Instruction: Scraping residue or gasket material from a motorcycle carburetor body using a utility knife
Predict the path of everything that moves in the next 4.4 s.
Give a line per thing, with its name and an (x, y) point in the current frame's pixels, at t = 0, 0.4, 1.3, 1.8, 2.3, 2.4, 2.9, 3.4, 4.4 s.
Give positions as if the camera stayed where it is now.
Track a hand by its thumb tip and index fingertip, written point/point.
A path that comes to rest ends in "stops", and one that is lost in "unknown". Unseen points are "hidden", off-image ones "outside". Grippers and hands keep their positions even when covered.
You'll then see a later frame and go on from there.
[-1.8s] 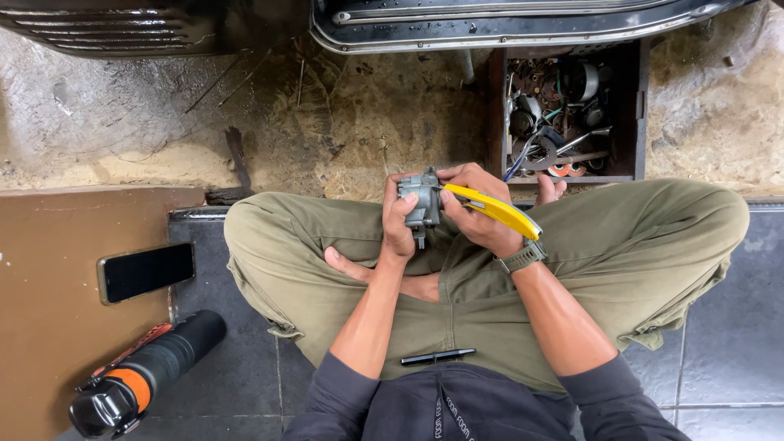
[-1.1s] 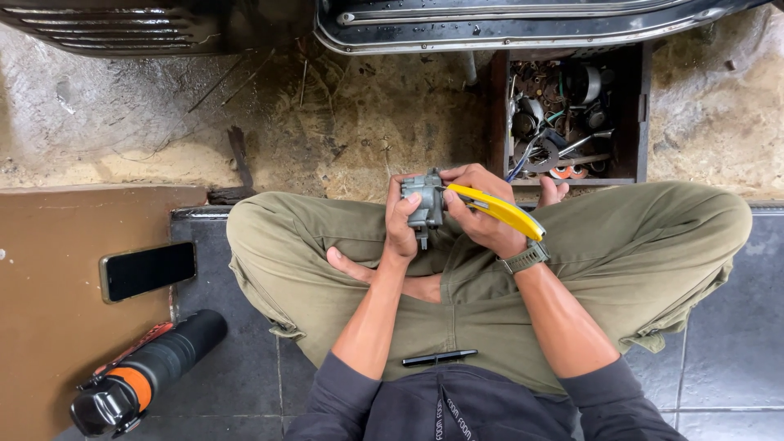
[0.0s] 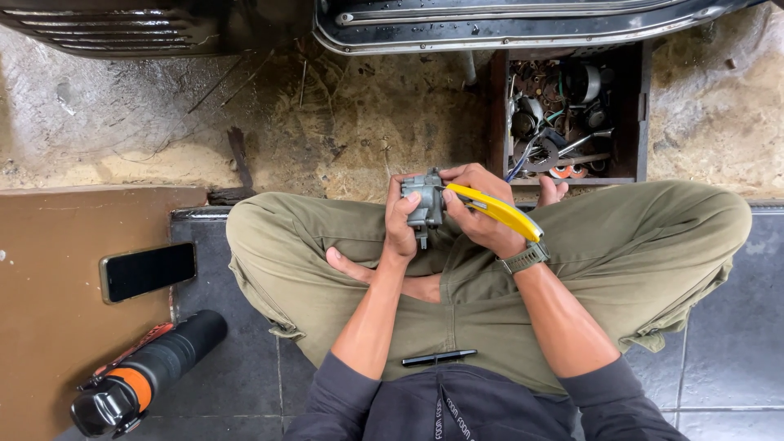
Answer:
gray metal carburetor body: (423, 203) (424, 203) (424, 203) (430, 205) (451, 202) (454, 201) (457, 195) (467, 195) (493, 174)
yellow and gray utility knife: (494, 209) (496, 208) (497, 210) (504, 211) (539, 218) (548, 219) (545, 217) (568, 222) (597, 198)
left hand: (414, 192)/(419, 176) (414, 193)/(419, 176) (414, 192)/(419, 175) (421, 191)/(428, 178) (451, 193)/(448, 174) (452, 193)/(449, 172) (454, 186)/(453, 163) (466, 188)/(463, 163) (490, 177)/(489, 137)
right hand: (445, 194)/(449, 195) (446, 194)/(449, 195) (447, 193)/(450, 195) (455, 195)/(460, 199) (485, 194)/(483, 205) (490, 193)/(488, 204) (494, 189)/(493, 199) (511, 189)/(505, 195) (534, 180)/(539, 175)

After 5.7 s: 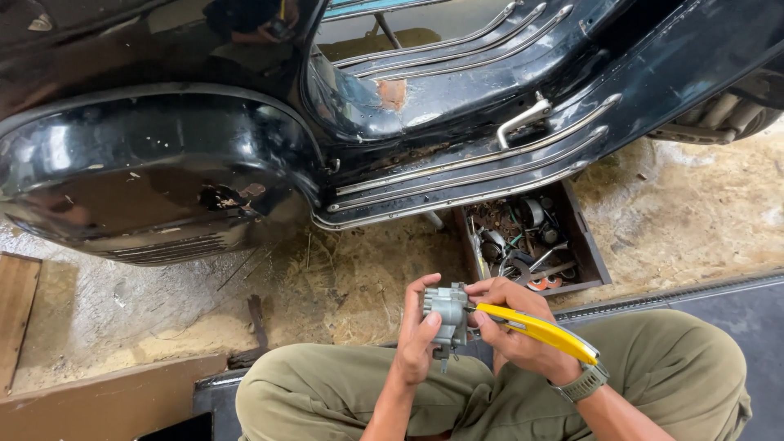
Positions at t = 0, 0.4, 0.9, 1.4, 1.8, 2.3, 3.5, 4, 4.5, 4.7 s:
gray metal carburetor body: (446, 314) (446, 309) (445, 306) (446, 306) (446, 306) (446, 302) (435, 302) stops
yellow and gray utility knife: (534, 328) (534, 324) (528, 316) (530, 318) (534, 320) (532, 319) (537, 326) (516, 337) stops
left hand: (436, 319)/(438, 275) (436, 312)/(438, 272) (432, 304)/(440, 272) (434, 306)/(439, 270) (442, 318)/(440, 270) (436, 315)/(440, 273) (424, 316)/(427, 265) (424, 319)/(423, 263) (422, 317)/(428, 269) (426, 318)/(431, 270)
right hand: (479, 322)/(483, 313) (479, 317)/(483, 307) (477, 308)/(481, 300) (477, 310)/(480, 300) (480, 312)/(484, 302) (478, 310)/(482, 302) (493, 307)/(486, 281) (471, 323)/(474, 302) stops

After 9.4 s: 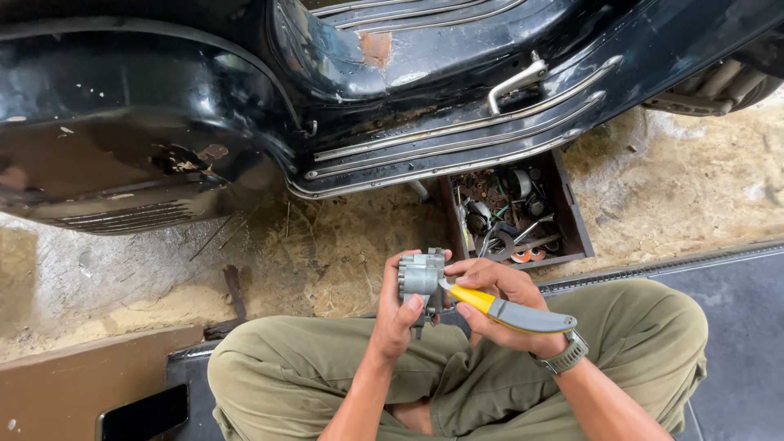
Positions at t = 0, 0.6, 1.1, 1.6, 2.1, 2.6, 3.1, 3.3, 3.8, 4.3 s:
gray metal carburetor body: (421, 281) (420, 281) (415, 281) (412, 283) (405, 287) (410, 292) stops
left hand: (417, 297)/(419, 250) (415, 298)/(417, 251) (410, 302)/(410, 250) (406, 308)/(404, 248) (387, 306)/(400, 255) (402, 315)/(406, 257) (402, 314)/(408, 260) (400, 312)/(408, 259) (386, 299)/(403, 257) (407, 315)/(405, 260)
right hand: (461, 308)/(460, 289) (460, 312)/(460, 292) (456, 310)/(456, 291) (461, 288)/(467, 262) (446, 312)/(446, 289) (452, 315)/(455, 291) (446, 319)/(451, 298) (455, 296)/(462, 274) (463, 287)/(461, 270) (470, 291)/(468, 272)

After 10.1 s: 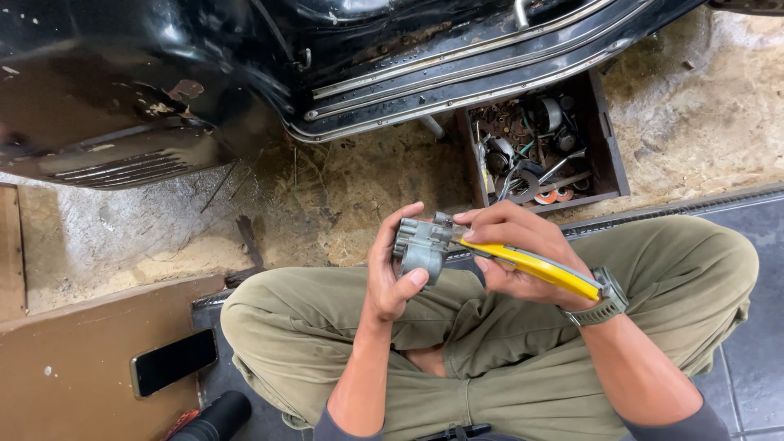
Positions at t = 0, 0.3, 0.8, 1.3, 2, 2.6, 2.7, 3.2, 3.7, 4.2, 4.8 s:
gray metal carburetor body: (423, 247) (423, 248) (421, 247) (419, 263) (421, 262) (417, 260) (419, 260) stops
yellow and gray utility knife: (530, 263) (528, 266) (529, 268) (564, 262) (528, 283) (519, 278) (520, 277) (522, 276) (528, 277) stops
left hand: (427, 280)/(422, 206) (423, 281)/(422, 206) (414, 276)/(419, 206) (407, 292)/(423, 213) (422, 298)/(416, 219) (420, 292)/(412, 217) (420, 292)/(412, 218) (430, 297)/(417, 218) (431, 298)/(419, 218) (435, 308)/(418, 222) (428, 301)/(414, 220)
right hand: (475, 260)/(467, 243) (475, 261)/(467, 247) (474, 258)/(463, 246) (511, 252)/(504, 225) (475, 268)/(470, 251) (469, 272)/(461, 257) (469, 272)/(461, 257) (470, 272)/(462, 257) (473, 271)/(463, 254) (476, 269)/(471, 247) (472, 269)/(469, 247)

